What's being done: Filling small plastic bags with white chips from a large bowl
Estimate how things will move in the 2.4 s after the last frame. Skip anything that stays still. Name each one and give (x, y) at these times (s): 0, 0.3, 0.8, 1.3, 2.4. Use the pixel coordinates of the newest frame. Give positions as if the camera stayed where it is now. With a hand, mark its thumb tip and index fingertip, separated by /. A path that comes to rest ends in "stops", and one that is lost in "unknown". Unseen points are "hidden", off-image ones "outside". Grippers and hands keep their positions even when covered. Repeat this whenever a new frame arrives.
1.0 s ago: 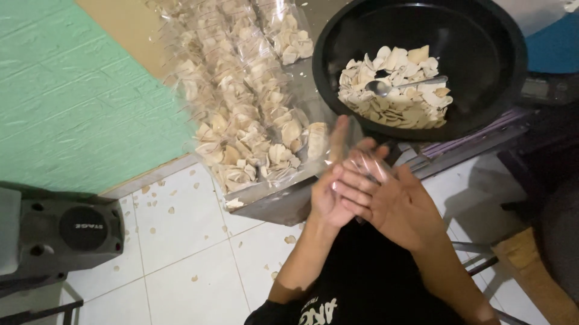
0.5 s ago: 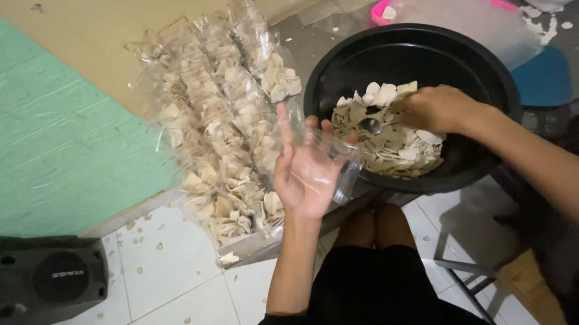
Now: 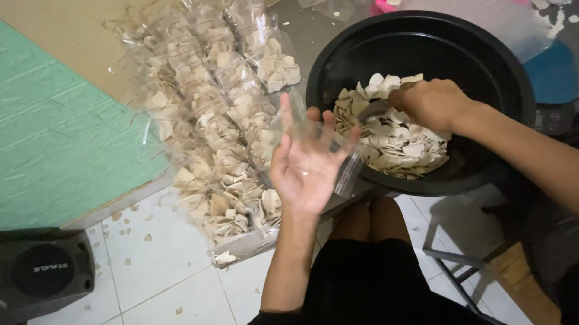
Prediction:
small clear plastic bag: (318, 152) (313, 142) (343, 115) (347, 102) (344, 105)
metal spoon: (382, 107) (393, 127) (418, 116) (455, 100) (378, 107)
spoonful of white chips: hidden hidden hidden (446, 108) (341, 100)
left hand: (288, 138)/(285, 95) (288, 130)/(281, 91) (325, 100)/(316, 73) (331, 95)/(314, 75) (316, 90)/(345, 74)
right hand: (410, 106)/(392, 104) (406, 126)/(393, 130) (382, 152)/(419, 136) (449, 104)/(480, 116) (435, 93)/(397, 74)

